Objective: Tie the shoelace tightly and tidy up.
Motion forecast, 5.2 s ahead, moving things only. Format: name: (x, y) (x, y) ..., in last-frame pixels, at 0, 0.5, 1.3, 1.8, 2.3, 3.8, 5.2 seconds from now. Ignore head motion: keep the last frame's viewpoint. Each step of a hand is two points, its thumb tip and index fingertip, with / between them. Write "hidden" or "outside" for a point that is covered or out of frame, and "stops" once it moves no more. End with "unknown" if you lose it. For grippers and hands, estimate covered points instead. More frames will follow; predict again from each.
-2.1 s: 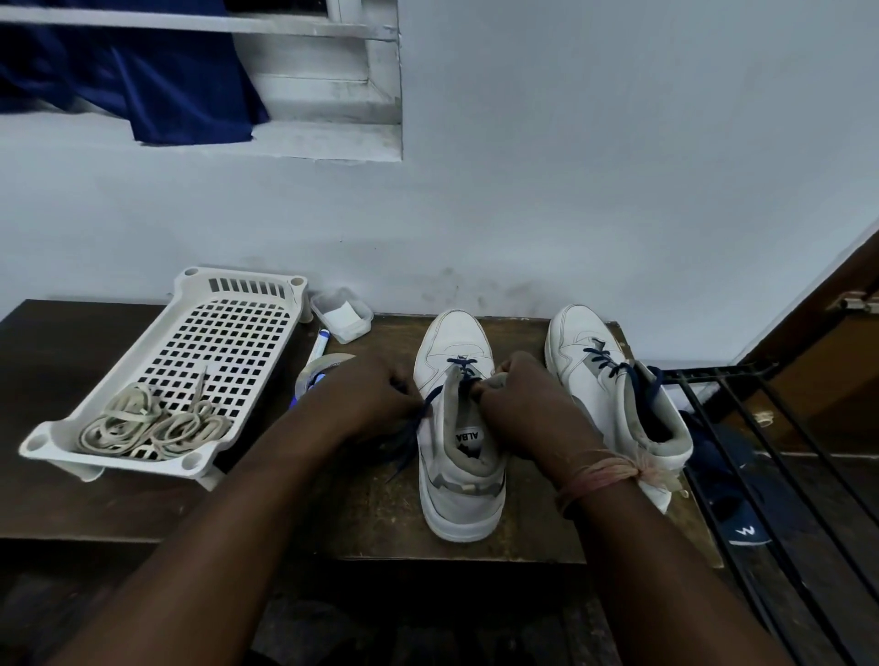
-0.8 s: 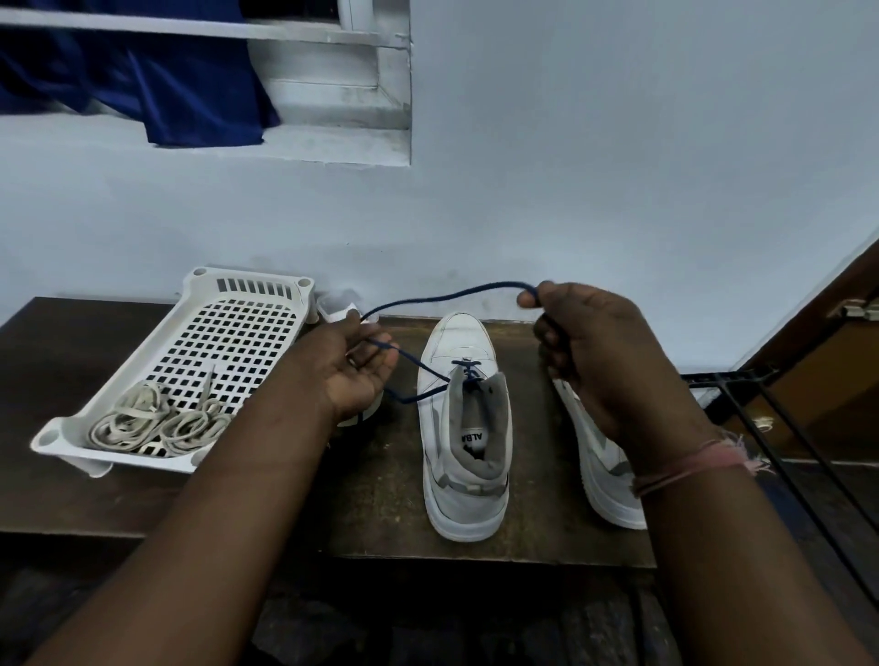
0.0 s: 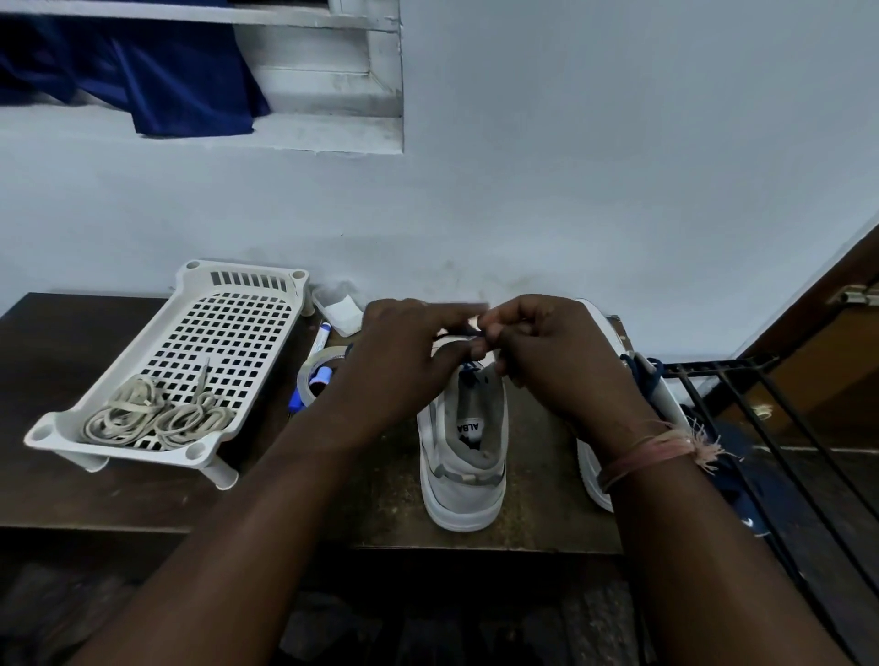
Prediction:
white sneaker: (463, 433) (465, 434) (469, 430) (466, 420) (464, 420) (457, 421) (452, 412)
navy blue shoelace: (475, 363) (471, 364) (485, 372) (495, 364) (490, 365) (490, 370) (455, 359)
left hand: (481, 333)/(491, 303) (484, 352)/(481, 362) (485, 371)/(484, 370) (492, 385)/(437, 348) (484, 385)/(437, 357) (470, 381)/(430, 370) (410, 369)/(404, 378)
right hand: (497, 333)/(484, 335) (497, 377)/(498, 398) (506, 381)/(491, 391) (616, 275)/(611, 270) (583, 290)/(553, 305) (572, 286)/(585, 317) (532, 341)/(535, 372)

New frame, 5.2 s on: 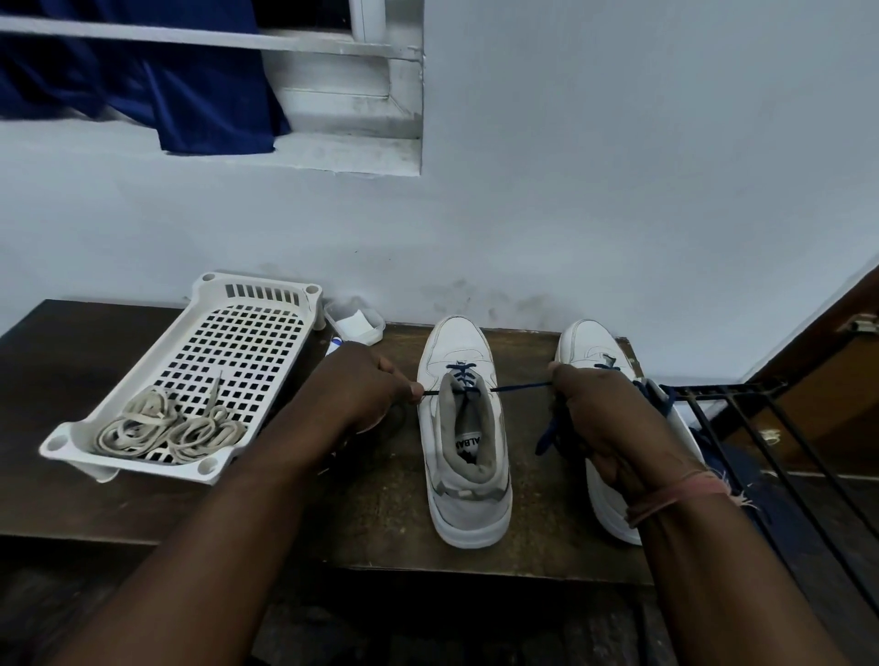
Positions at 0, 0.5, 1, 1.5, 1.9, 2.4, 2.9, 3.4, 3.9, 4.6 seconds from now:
navy blue shoelace: (467, 380) (469, 383) (466, 379) (456, 376) (454, 382) (456, 379) (454, 378) (428, 383) (422, 350) (456, 388)
left hand: (422, 388)/(415, 397) (451, 357)/(435, 384) (443, 387)/(442, 405) (438, 392)/(440, 393) (438, 392)/(443, 392) (441, 386)/(446, 392) (437, 379)/(445, 388) (356, 319)/(344, 306) (358, 258)/(363, 282) (450, 398)/(412, 416)
right hand: (545, 364)/(547, 396) (513, 348)/(536, 375) (488, 357)/(477, 349) (467, 380)/(468, 372) (463, 381)/(473, 377) (468, 377)/(480, 382) (458, 381)/(474, 385) (488, 393)/(510, 377) (493, 391)/(509, 380) (487, 399)/(497, 391)

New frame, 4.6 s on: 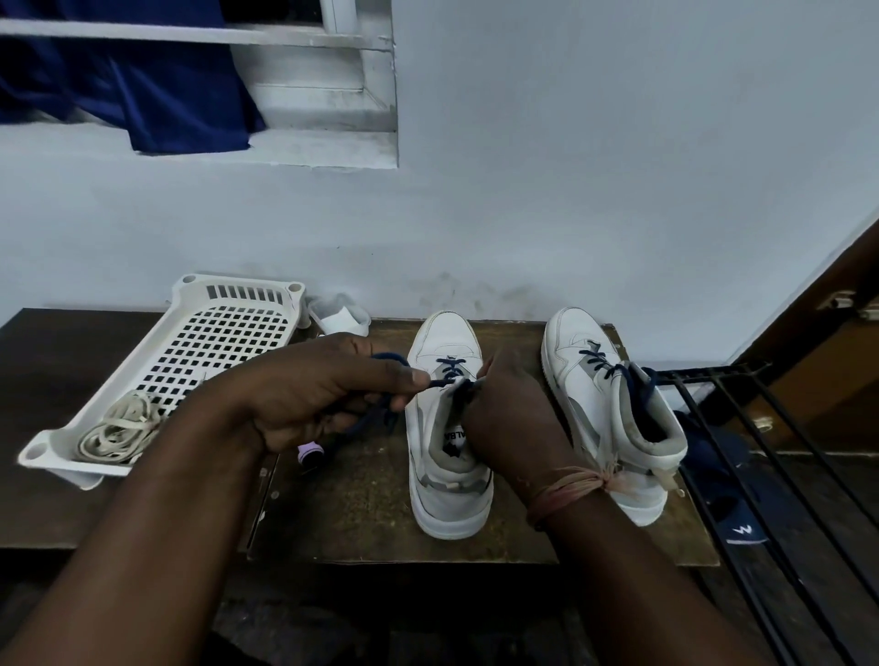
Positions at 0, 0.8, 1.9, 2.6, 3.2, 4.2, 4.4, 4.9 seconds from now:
white sneaker: (446, 430) (447, 429) (443, 462) (443, 462) (452, 441) (455, 446) (454, 444) (456, 428)
navy blue shoelace: (437, 378) (433, 385) (408, 338) (434, 371) (464, 385) (469, 388) (471, 384) (471, 371)
left hand: (431, 388)/(393, 407) (409, 398)/(395, 416) (408, 273)/(438, 249) (393, 308)/(402, 313) (462, 359)/(470, 367) (461, 380)/(455, 385) (466, 380)/(465, 379) (470, 394)/(428, 357)
right hand: (471, 388)/(481, 381) (461, 390)/(471, 384) (396, 350)/(419, 379) (513, 327)/(492, 350) (486, 378)/(483, 394) (488, 384)/(481, 390) (486, 381)/(483, 389) (546, 298)/(541, 285)

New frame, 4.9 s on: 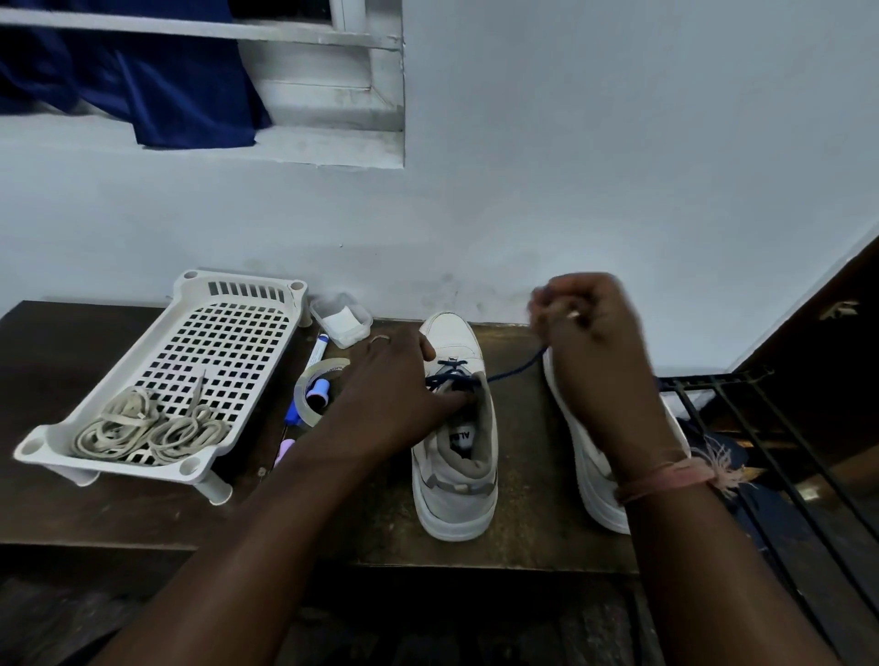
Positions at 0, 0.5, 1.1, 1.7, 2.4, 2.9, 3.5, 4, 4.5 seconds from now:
navy blue shoelace: (474, 375) (480, 376) (464, 379) (460, 371) (452, 371) (456, 376) (479, 443) (477, 348) (534, 168)
left hand: (472, 397)/(430, 359) (478, 399)/(438, 373) (463, 387)/(434, 416) (452, 358)/(425, 388) (408, 358)/(372, 381) (436, 358)/(432, 399) (448, 362)/(473, 393) (483, 205)/(503, 250) outside
right hand: (551, 303)/(547, 289) (616, 257)/(619, 290) (508, 365)/(526, 392) (476, 367)/(498, 408) (508, 372)/(521, 381) (483, 389)/(492, 421) (487, 364)/(452, 385) (546, 207)/(506, 256) outside

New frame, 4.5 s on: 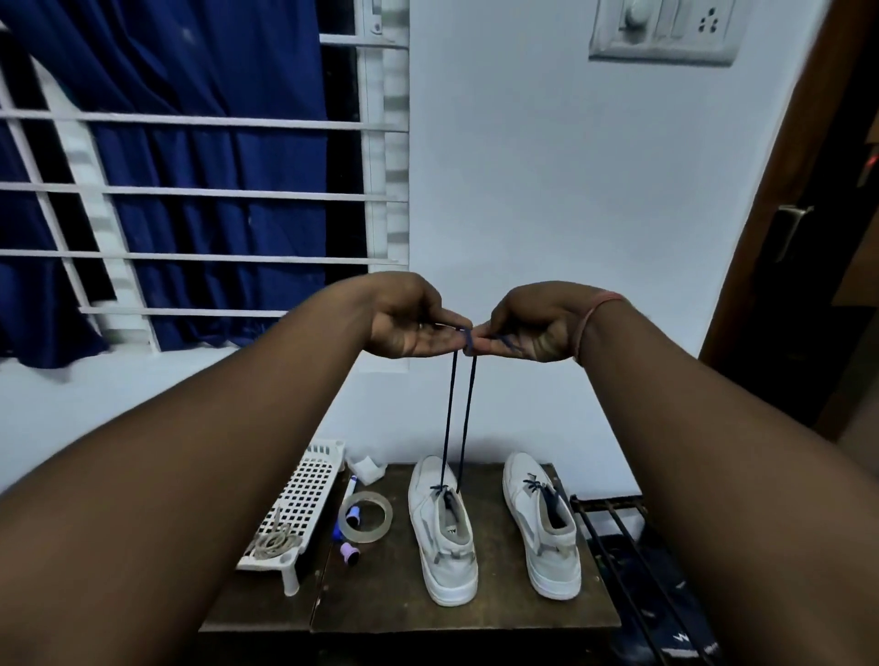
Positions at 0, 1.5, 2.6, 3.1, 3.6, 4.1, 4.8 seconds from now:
navy blue shoelace: (459, 405) (460, 370) (455, 399) (429, 489) (438, 494) (427, 535) (454, 498)
left hand: (431, 329)/(463, 334) (457, 283)/(464, 288) (424, 310)/(428, 298) (417, 482)/(425, 486) (424, 491)/(430, 491) (442, 477)/(456, 474) (457, 482)/(472, 496)
right hand: (496, 336)/(472, 344) (477, 270)/(474, 277) (464, 470)/(446, 491) (453, 475)/(452, 499) (452, 493)/(450, 486) (438, 456)/(429, 478) (472, 473)/(472, 480)

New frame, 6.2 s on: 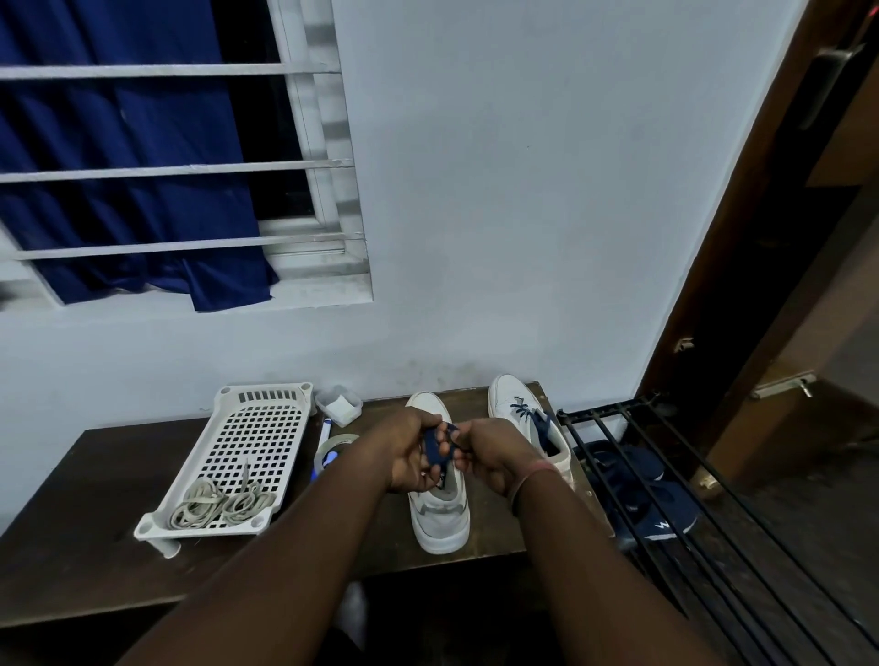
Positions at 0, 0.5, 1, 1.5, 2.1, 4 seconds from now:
white sneaker: (437, 492) (437, 492) (437, 492) (430, 482) (433, 478) (505, 434)
white sneaker: (530, 426) (530, 426) (530, 426) (530, 426) (530, 426) (586, 454)
navy blue shoelace: (435, 448) (445, 445) (437, 452) (431, 442) (435, 442) (507, 417)
left hand: (442, 424)/(446, 432) (438, 432)/(443, 438) (423, 454)/(423, 457) (421, 466)/(419, 462) (408, 464)/(415, 470) (495, 474)/(494, 463)
right hand: (457, 443)/(441, 440) (473, 446)/(452, 445) (467, 455)/(451, 456) (431, 479)/(443, 482) (421, 487)/(432, 483) (561, 476)/(570, 444)

